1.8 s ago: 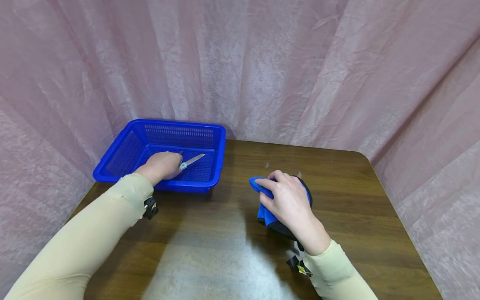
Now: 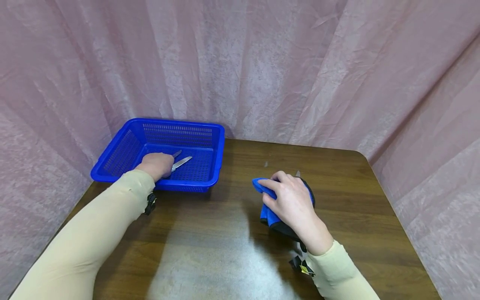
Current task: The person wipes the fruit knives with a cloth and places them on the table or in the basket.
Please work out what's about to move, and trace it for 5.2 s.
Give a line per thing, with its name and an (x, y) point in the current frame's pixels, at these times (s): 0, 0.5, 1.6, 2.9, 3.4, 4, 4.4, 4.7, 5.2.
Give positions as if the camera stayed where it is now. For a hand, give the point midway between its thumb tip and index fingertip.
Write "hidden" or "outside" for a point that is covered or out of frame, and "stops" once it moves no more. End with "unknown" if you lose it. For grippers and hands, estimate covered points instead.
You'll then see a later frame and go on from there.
blue and black cloth: (272, 213) (274, 214) (286, 211) (313, 214) (318, 215) (322, 214) (326, 215) (329, 217) (330, 218)
left hand: (165, 169) (168, 166) (198, 149) (244, 169) (261, 179) (274, 186) (282, 192) (287, 197) (291, 206)
right hand: (260, 187) (262, 187) (275, 183) (304, 187) (310, 188) (314, 189) (319, 191) (322, 192) (323, 193)

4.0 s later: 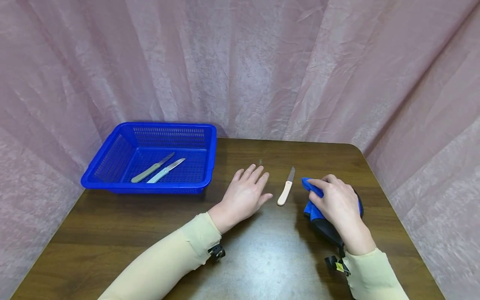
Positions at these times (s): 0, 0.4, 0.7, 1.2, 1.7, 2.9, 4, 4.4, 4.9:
knife with cream handle: (287, 186) (287, 186) (287, 186) (289, 185) (288, 186) (277, 191) (260, 197) (255, 199) (254, 199)
blue and black cloth: (316, 210) (320, 211) (323, 212) (324, 213) (323, 214) (315, 215) (300, 216) (294, 218) (292, 219)
left hand: (267, 184) (276, 189) (281, 194) (286, 203) (285, 207) (269, 212) (247, 218) (242, 218) (245, 209)
right hand: (308, 186) (312, 187) (316, 187) (317, 189) (315, 189) (306, 189) (289, 190) (282, 192) (281, 193)

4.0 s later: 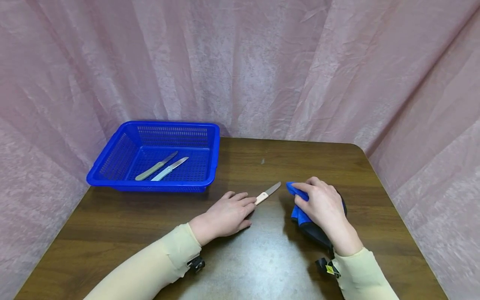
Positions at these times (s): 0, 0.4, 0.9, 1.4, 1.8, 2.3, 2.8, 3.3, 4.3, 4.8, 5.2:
knife with cream handle: (263, 196) (258, 197) (257, 197) (258, 197) (259, 196) (259, 196) (260, 197) (260, 195) (251, 189) (247, 188) (246, 184)
blue and black cloth: (303, 215) (296, 216) (295, 217) (296, 216) (295, 215) (296, 215) (296, 216) (296, 215) (291, 210) (286, 208) (282, 206)
left hand: (250, 216) (245, 217) (248, 207) (250, 201) (252, 201) (251, 201) (251, 200) (250, 197) (241, 193) (239, 192) (237, 188)
right hand: (292, 189) (285, 191) (284, 191) (284, 189) (284, 189) (284, 190) (285, 190) (286, 189) (280, 181) (274, 179) (271, 178)

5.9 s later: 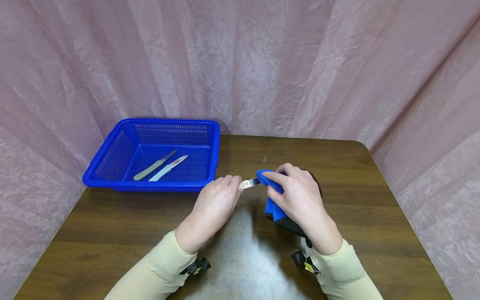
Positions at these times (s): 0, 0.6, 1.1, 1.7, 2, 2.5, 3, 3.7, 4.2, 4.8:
blue and black cloth: (277, 209) (272, 213) (271, 214) (273, 212) (275, 211) (279, 209) (282, 207) (286, 204) (289, 203) (277, 210)
right hand: (264, 179) (258, 183) (258, 184) (260, 181) (262, 180) (267, 178) (271, 176) (277, 173) (279, 172) (265, 178)

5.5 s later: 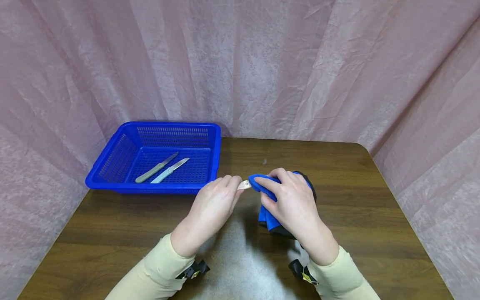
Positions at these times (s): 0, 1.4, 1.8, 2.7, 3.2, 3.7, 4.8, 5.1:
blue and black cloth: (271, 216) (276, 212) (280, 211) (284, 207) (287, 206) stops
right hand: (257, 185) (264, 181) (268, 178) (274, 175) (277, 173) stops

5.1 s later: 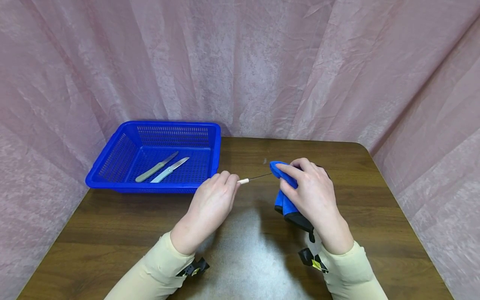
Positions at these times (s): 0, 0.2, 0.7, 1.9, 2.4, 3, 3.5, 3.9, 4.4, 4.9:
blue and black cloth: (287, 204) (287, 204) (287, 204) (285, 208) (280, 211) (270, 216) (271, 216) (272, 215) (275, 213) (278, 211)
right hand: (279, 171) (278, 171) (278, 172) (273, 174) (266, 178) (256, 185) (257, 185) (259, 184) (262, 182) (266, 179)

